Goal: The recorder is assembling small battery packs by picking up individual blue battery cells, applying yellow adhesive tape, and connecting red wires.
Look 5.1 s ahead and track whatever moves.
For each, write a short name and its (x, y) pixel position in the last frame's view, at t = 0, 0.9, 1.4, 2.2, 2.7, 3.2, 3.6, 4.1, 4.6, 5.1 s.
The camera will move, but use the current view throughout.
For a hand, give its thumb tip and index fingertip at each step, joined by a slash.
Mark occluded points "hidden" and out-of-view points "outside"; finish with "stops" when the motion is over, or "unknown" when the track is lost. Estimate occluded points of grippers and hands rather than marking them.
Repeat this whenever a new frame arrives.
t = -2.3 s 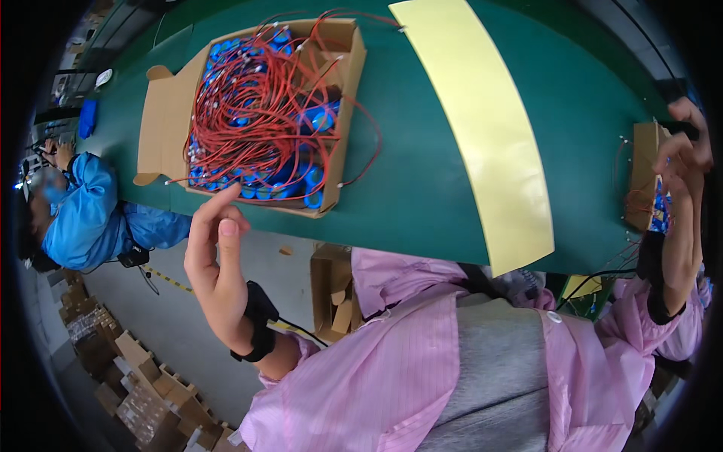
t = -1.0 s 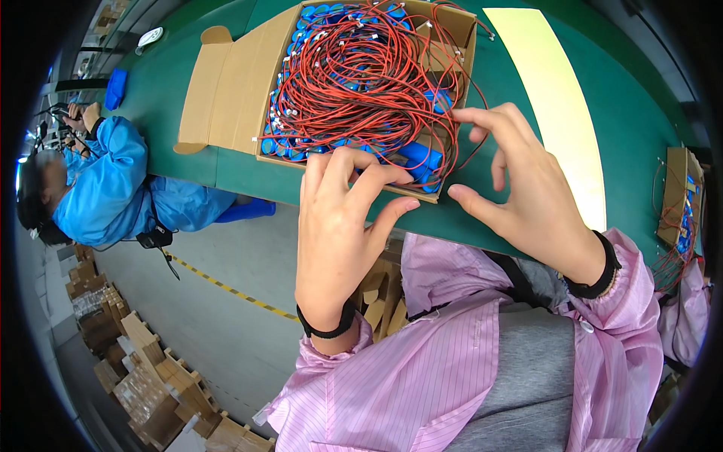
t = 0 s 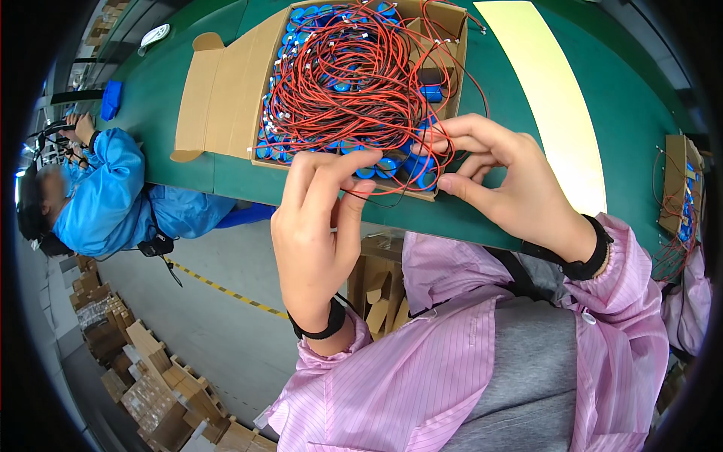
blue battery with red wire: hidden (595, 144) (695, 217) (619, 185) (627, 186) (627, 186) (627, 186) (627, 186) (628, 171) (656, 166)
blue battery with red wire: hidden (581, 138) (692, 214) (618, 181) (629, 178) stops
blue battery with red wire: hidden (583, 105) (691, 202) (620, 163) (639, 164) stops
yellow adhesive pad strip: hidden hidden hidden hidden hidden (600, 256) (656, 165) (660, 184) (677, 205) (675, 186)
left hand: (361, 180)/(371, 156) (359, 176)/(355, 178) (391, 182)/(374, 146) (551, 193)/(553, 165) (548, 247)/(586, 189) (539, 244)/(577, 185) (568, 234)/(580, 177) (620, 201)/(612, 182) (622, 186)/(611, 179) (660, 180)/(651, 159)
right hand: (448, 178)/(436, 134) (628, 107)/(615, 80) unknown

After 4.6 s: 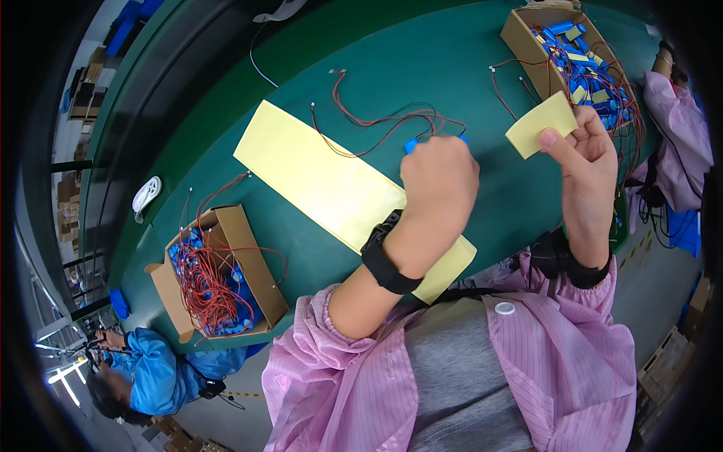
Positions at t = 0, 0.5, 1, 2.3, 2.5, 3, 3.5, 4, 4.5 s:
blue battery with red wire: (462, 140) (422, 156) (395, 158) (427, 204) (458, 231) (533, 211) hidden (683, 131) (665, 119)
blue battery with red wire: (439, 170) (439, 170) (439, 170) (439, 170) (439, 170) (439, 170) (439, 170) (445, 163) (318, 202)
blue battery with red wire: (412, 148) (412, 148) (412, 148) (412, 148) (412, 148) (412, 148) (412, 148) (355, 173) (306, 197)
yellow adhesive pad strip: (541, 124) (488, 130) (453, 136) (492, 133) (425, 168) (616, 86) hidden hidden hidden
left hand: (471, 159)/(449, 168) (439, 165)/(431, 138) (431, 185)/(406, 162) (440, 208)/(444, 180) (439, 216)/(457, 200) (444, 205)/(457, 196) (433, 194)/(418, 179) (446, 167)/(425, 149) (323, 200)/(306, 193)
right hand: (542, 134)/(565, 117) (481, 144)/(513, 117) (441, 146)/(476, 122) (457, 223)/(568, 145) (455, 225)/(500, 172) unknown

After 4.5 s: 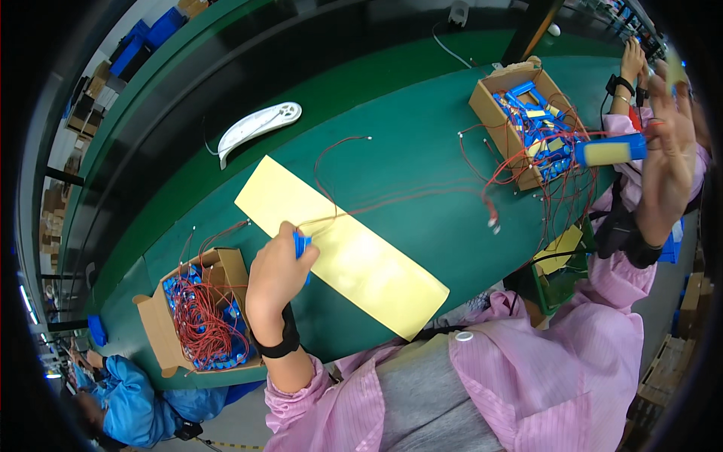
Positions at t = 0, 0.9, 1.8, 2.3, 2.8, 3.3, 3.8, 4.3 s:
blue battery with red wire: (610, 150) (434, 203) (430, 171) stops
blue battery with red wire: (306, 251) (307, 289) stops
blue battery with red wire: (297, 245) (296, 286) stops
yellow adhesive pad strip: hidden (446, 138) (428, 179) (433, 171) (442, 165) (458, 159) (454, 165) (447, 168)
left hand: (309, 249)/(293, 242) (438, 263)/(420, 248) (402, 228)/(414, 226) (411, 244)/(416, 228) (416, 248)/(416, 227) (424, 256)/(426, 254) (404, 254)/(410, 258) (414, 248)/(413, 244)
right hand: (650, 114)/(662, 70) (463, 188)/(463, 121) (438, 233)/(455, 179) (431, 232)/(461, 165) (431, 230)/(472, 162) (442, 224)/(485, 151) (440, 228)/(479, 154) (435, 235)/(475, 160)

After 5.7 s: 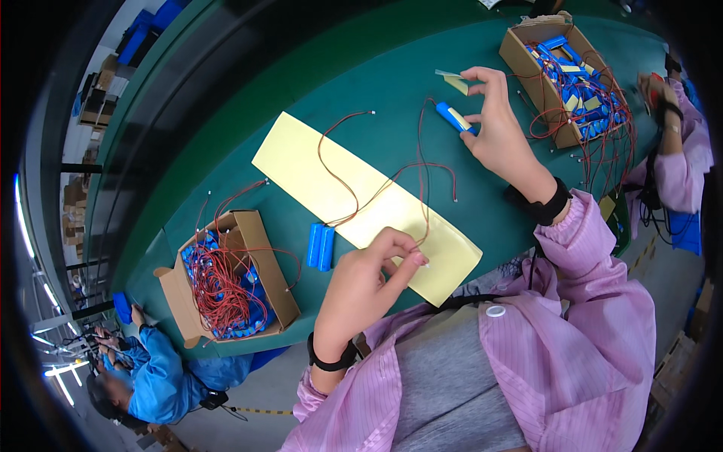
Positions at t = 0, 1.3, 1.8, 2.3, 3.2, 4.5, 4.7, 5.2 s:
blue battery with red wire: (456, 120) (442, 129) (513, 9) (542, 41) hidden hidden hidden hidden
blue battery with red wire: (327, 249) (327, 249) (327, 249) (327, 249) (327, 249) (397, 164) stops
yellow adhesive pad strip: (453, 80) (618, 100) (654, 113) (652, 133) (631, 97) (450, 60) (435, 65) (431, 69)
small yellow adhesive pad: hidden (604, 150) (629, 155) (629, 169) (607, 155) (427, 165) (411, 163) (406, 161)
left hand: (413, 256)/(406, 249) (439, 134)/(443, 117) (517, 10)/outside (544, 40)/(546, 34) (292, 231)/(281, 225) (388, 166)/(388, 138) (399, 172)/(396, 145) (402, 172)/(391, 149)
right hand: (473, 129)/(466, 76) (604, 162)/(629, 112) (632, 162)/(657, 128) (630, 172)/(655, 146) (614, 154)/(634, 115) (439, 163)/(483, 65) (421, 166)/(466, 70) (417, 163)/(461, 73)

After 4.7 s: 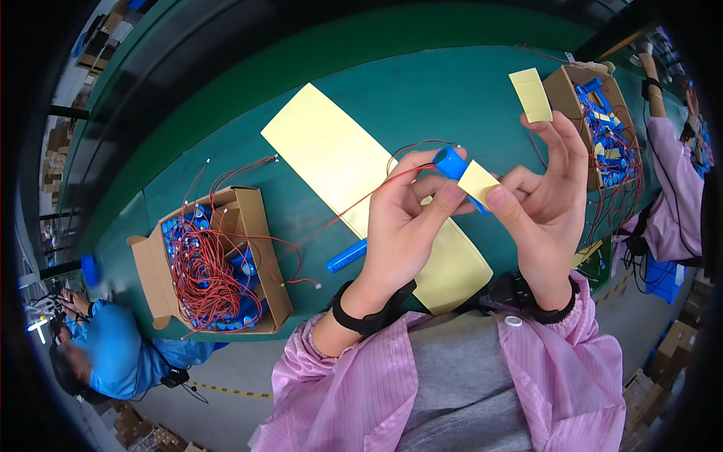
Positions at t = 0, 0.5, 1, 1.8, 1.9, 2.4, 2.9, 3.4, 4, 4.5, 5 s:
blue battery with red wire: (461, 177) (458, 179) (428, 178) (463, 234) (478, 235) (546, 200) (611, 87) (609, 82) hidden hidden hidden
blue battery with red wire: (348, 255) (348, 255) (348, 255) (348, 255) (348, 255) (348, 255) (348, 255) (349, 257) (305, 177) (344, 168) (331, 171)
yellow adhesive pad strip: (531, 95) (528, 98) (514, 100) (512, 100) (514, 102) (595, 74) (633, 29) (623, 34) (573, 84) (384, 146) (382, 153)
small yellow adhesive pad: (479, 183) (474, 179) (450, 190) (457, 240) (468, 240) (543, 207) (617, 87) (607, 83) hidden hidden hidden
left hand: (458, 186)/(456, 156) (463, 188)/(452, 160) (433, 193)/(434, 159) (481, 241)/(478, 215) (483, 242)/(481, 214) (466, 233)/(482, 205) (346, 254)/(336, 219) (349, 268)/(336, 247) (317, 185)/(312, 151) (379, 168)/(347, 147) (380, 176)/(346, 156)
right hand: (492, 190)/(552, 109) (488, 186)/(549, 110) (473, 195)/(538, 112) (484, 211)/(544, 113) (487, 213)/(544, 111) (569, 172)/(618, 84) (630, 71)/(645, 37) (618, 67)/(631, 39) (586, 92)/(597, 73) (402, 160)/(426, 156) (384, 168)/(413, 159)

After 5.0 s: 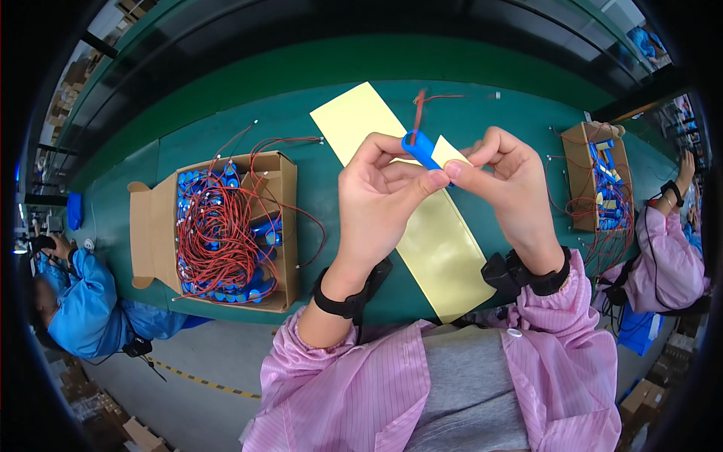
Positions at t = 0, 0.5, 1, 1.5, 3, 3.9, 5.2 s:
long yellow backing sheet: (412, 215) (412, 215) (412, 215) (412, 215) (419, 205) (616, 325) hidden
blue battery with red wire: (423, 151) (407, 166) (496, 214) (636, 148) hidden hidden hidden
yellow adhesive pad strip: (448, 155) (398, 180) (455, 222) (630, 148) hidden hidden hidden
left hand: (443, 173)/(414, 150) (390, 139)/(425, 158) (456, 226)/(470, 192) (427, 228)/(442, 211) (374, 292)/(373, 267) (382, 280)/(385, 259) unknown
right hand: (450, 166)/(471, 166) (448, 198)/(458, 165) (476, 195)/(464, 196) (646, 137)/(640, 140) (444, 287)/(485, 236) (585, 382)/(605, 367) unknown

